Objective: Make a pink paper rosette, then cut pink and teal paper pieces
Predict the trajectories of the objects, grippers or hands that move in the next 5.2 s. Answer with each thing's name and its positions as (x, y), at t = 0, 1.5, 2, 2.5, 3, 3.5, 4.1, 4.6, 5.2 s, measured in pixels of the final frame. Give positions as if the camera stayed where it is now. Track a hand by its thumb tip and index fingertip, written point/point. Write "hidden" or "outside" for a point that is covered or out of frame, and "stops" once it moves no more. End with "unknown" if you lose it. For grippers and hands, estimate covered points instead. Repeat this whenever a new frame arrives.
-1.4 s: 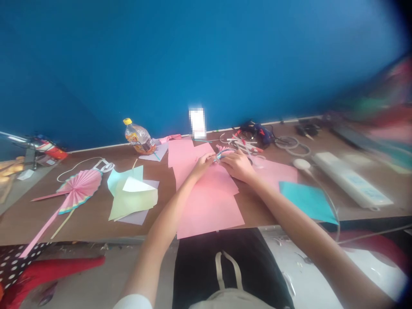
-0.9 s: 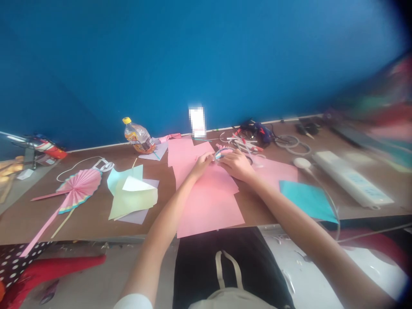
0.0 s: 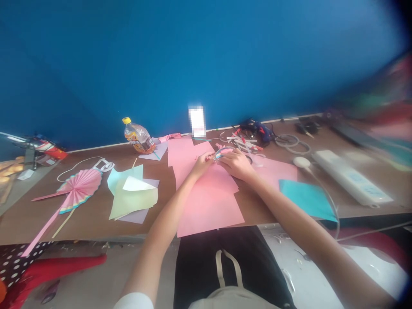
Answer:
right hand: (219, 162)/(220, 163) (225, 158)/(221, 153) (226, 158)/(224, 158) (226, 161)/(222, 161) (226, 160)/(222, 159) (226, 160)/(222, 159) (225, 160)/(222, 160) (225, 159)/(223, 160) (227, 155)/(226, 156)

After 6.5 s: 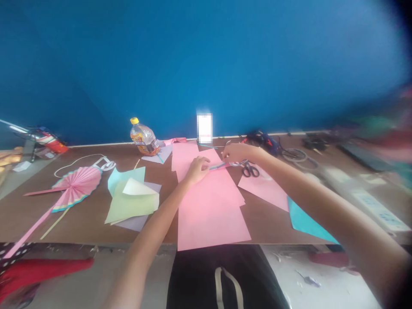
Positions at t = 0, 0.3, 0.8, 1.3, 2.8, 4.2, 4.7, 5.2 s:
left hand: (208, 167)/(210, 163) (209, 168)/(217, 167) (213, 169)/(214, 165) (206, 168)/(211, 163) (208, 166)/(208, 168) (208, 168)/(205, 172) stops
right hand: (224, 162)/(228, 164) (226, 161)/(231, 162) (225, 159)/(230, 161) (218, 157)/(222, 158) (225, 161)/(228, 161) stops

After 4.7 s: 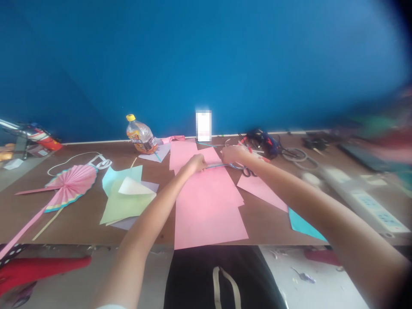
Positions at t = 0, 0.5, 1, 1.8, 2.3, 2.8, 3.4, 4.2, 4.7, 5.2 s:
pleated pink paper with teal edge: (216, 166) (215, 165) (215, 165) (213, 166) (213, 166) (221, 163) (225, 155) (218, 158) (223, 153) (217, 157)
left hand: (207, 167)/(204, 171) (206, 167)/(203, 171) (207, 168)/(203, 171) (209, 169)/(199, 172) (207, 170)/(198, 171) (223, 163)/(221, 163) (224, 158)/(223, 160) (217, 154)/(211, 162) (218, 148)/(220, 147) (211, 157)/(209, 155)

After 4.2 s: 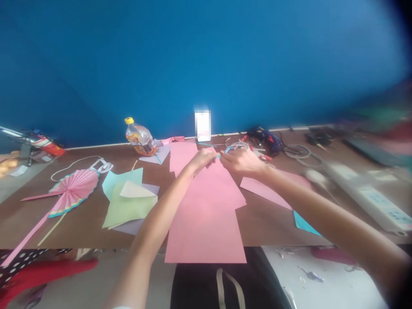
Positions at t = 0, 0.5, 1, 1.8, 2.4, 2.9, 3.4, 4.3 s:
pleated pink paper with teal edge: (218, 158) (222, 153) (217, 157) (216, 167) (218, 166) (221, 167) (223, 169) (228, 169)
left hand: (216, 154)/(211, 162) (217, 148)/(219, 147) (210, 158)/(208, 155) (212, 165)/(213, 162) (214, 162)/(214, 164) (217, 164)/(218, 166) (219, 168)/(219, 170) (223, 168)/(223, 169)
right hand: (226, 159)/(227, 164) (235, 147)/(232, 143) (227, 162)/(227, 151) (229, 170)/(219, 163) (228, 168)/(220, 160) (229, 168)/(220, 161) (232, 163)/(227, 162) (237, 158)/(234, 160)

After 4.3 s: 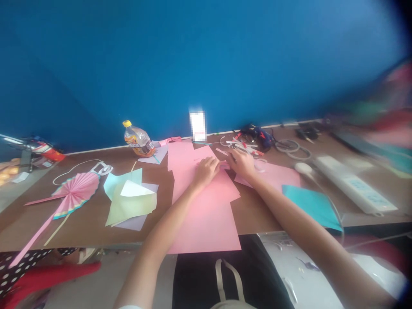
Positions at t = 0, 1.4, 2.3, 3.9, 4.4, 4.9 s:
pleated pink paper with teal edge: (223, 165) (208, 163) stops
thin white tape roll: hidden (232, 164) (223, 162) hidden hidden (219, 158)
left hand: (218, 164)/(218, 165) (201, 163)/(202, 163) stops
right hand: (231, 154)/(228, 156) (221, 157)/(221, 161) (212, 160)/(214, 162) unknown

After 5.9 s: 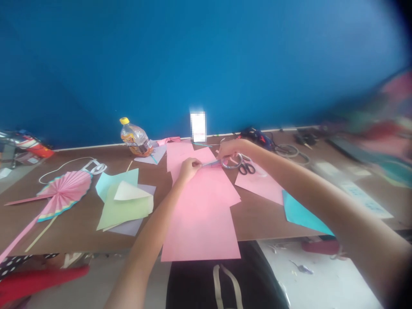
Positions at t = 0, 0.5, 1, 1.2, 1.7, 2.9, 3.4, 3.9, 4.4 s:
pleated pink paper with teal edge: (209, 164) (209, 164) (210, 165) (210, 164) (210, 164) (219, 158) (211, 163) (213, 165) (203, 175)
left hand: (200, 166)/(202, 165) (200, 166)/(202, 165) (200, 166)/(201, 166) (200, 166)/(201, 165) (200, 166)/(202, 166) (221, 161)/(218, 161) (220, 154)/(216, 161) (216, 161)/(214, 165) (214, 164)/(215, 170)
right hand: (218, 161)/(226, 160) (222, 163)/(228, 161) (224, 160)/(223, 156) (225, 160)/(223, 156) (225, 160)/(223, 156) (230, 160)/(228, 158) (223, 155)/(219, 154) (220, 159)/(219, 162) (219, 166)/(221, 166)

